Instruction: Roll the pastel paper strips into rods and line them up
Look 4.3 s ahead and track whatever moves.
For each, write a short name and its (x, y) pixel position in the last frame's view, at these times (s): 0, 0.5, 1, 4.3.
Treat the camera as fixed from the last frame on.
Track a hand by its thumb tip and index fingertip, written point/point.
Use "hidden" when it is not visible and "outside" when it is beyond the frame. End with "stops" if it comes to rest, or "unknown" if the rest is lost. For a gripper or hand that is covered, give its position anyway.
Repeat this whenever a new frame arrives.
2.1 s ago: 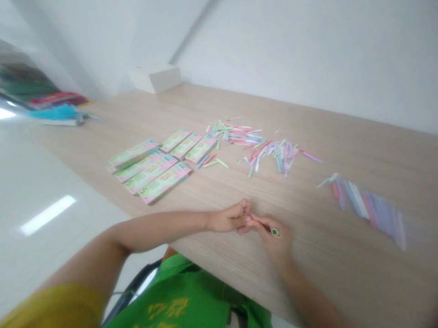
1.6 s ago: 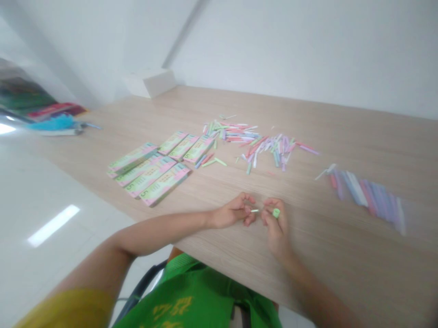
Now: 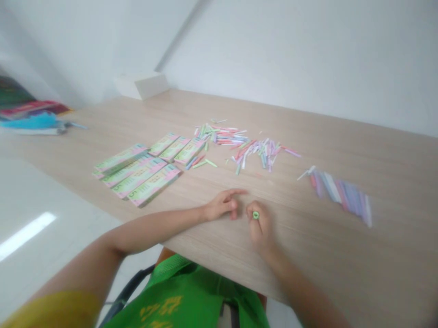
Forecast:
light green pen barrel: (256, 215) (285, 206) (295, 213) hidden
left hand: (239, 206)/(248, 196) (227, 156)/(228, 155) (224, 136)/(224, 141) (228, 156)/(230, 162)
right hand: (252, 215)/(250, 219) (276, 206)/(278, 210) (306, 210)/(291, 218) (277, 202)/(266, 207)

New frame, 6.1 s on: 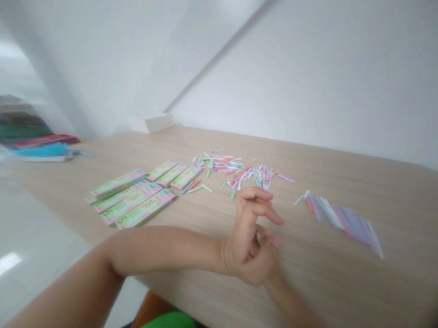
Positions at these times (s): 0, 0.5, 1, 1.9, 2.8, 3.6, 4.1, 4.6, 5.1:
thin white pen insert: hidden (262, 231) (272, 227) (288, 220) (269, 214) (249, 227) stops
left hand: (278, 238)/(278, 218) (266, 228)/(264, 234) (277, 243)/(271, 249) unknown

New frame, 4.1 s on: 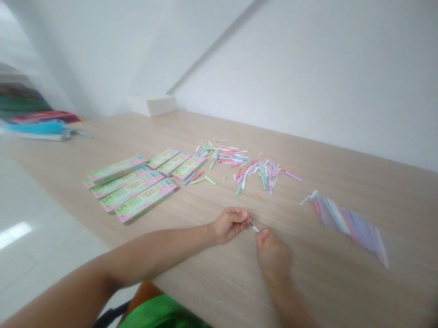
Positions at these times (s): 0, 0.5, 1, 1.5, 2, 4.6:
thin white pen insert: (255, 227) (253, 229) (254, 229) (254, 231) (254, 229) (323, 231)
left hand: (250, 216)/(249, 221) (249, 217)/(248, 222) (249, 217)/(249, 222) (250, 218)/(246, 223) (251, 218)/(249, 223) (202, 178)/(199, 182)
right hand: (266, 230)/(266, 243) (265, 231)/(265, 244) (266, 231)/(265, 243) (265, 232)/(265, 245) (265, 230)/(266, 242) (311, 238)/(308, 240)

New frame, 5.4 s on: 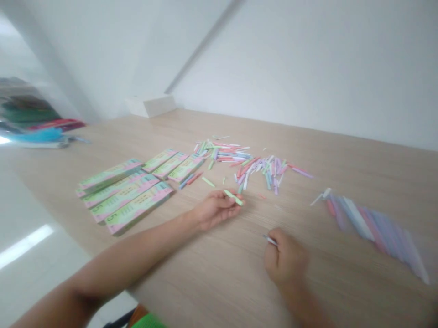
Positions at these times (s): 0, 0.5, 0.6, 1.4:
light green tapered tube: (233, 198) (241, 213) (243, 220) (248, 238)
thin white pen insert: (271, 241) (261, 236) (261, 238) hidden
left hand: (237, 200)/(237, 193) (244, 218)/(244, 212) (245, 221)/(245, 214) (257, 249)/(247, 239)
right hand: (277, 240)/(271, 241) (270, 239)/(266, 242) (270, 241)/(265, 244) (265, 249)/(262, 252)

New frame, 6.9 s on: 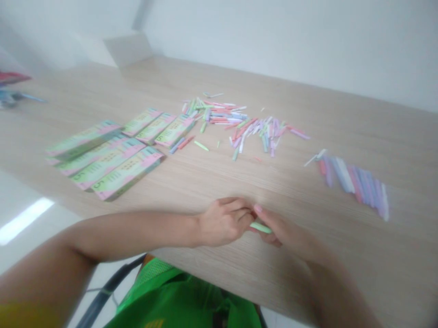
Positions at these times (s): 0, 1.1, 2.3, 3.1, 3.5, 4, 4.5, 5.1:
light green pen barrel: (244, 221) (344, 219) hidden (335, 178) stops
light green tapered tube: (260, 228) (361, 197) hidden (329, 165) stops
left hand: (254, 228)/(251, 219) (247, 208)/(255, 216) (239, 211)/(254, 217) (203, 147)/(206, 150) (200, 146)/(201, 144) (210, 144)/(210, 144) (219, 120)/(217, 118) (220, 126)/(219, 124)
right hand: (252, 209)/(251, 225) (346, 198)/(343, 209) (321, 151)/(325, 160) (229, 176)/(233, 180) (235, 156)/(237, 164) (235, 155)/(237, 164) (239, 156)/(237, 163) (239, 155)/(238, 162)

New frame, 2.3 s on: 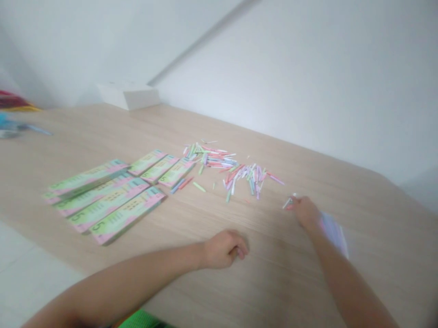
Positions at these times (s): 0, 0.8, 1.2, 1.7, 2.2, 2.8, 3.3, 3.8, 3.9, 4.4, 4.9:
pink rod: hidden hidden hidden hidden hidden hidden hidden hidden hidden (241, 195) (243, 204)
left hand: (233, 253)/(246, 259) (201, 189)/(203, 190) (199, 187)/(199, 184) (207, 185)/(206, 185) (215, 165)/(213, 162) (215, 169)/(214, 166) (222, 168)/(217, 167) (230, 175)/(231, 173) (230, 173)/(229, 171) (231, 196)/(231, 197) (229, 206)/(231, 202)
right hand: (293, 196)/(297, 203) (224, 217)/(226, 221) (229, 198)/(229, 205) (229, 198)/(229, 205) (232, 198)/(230, 205) (232, 197)/(230, 203) (232, 197)/(230, 203) (233, 197)/(231, 204) (233, 198)/(232, 205) (236, 195)/(232, 201) (240, 199)/(239, 206)

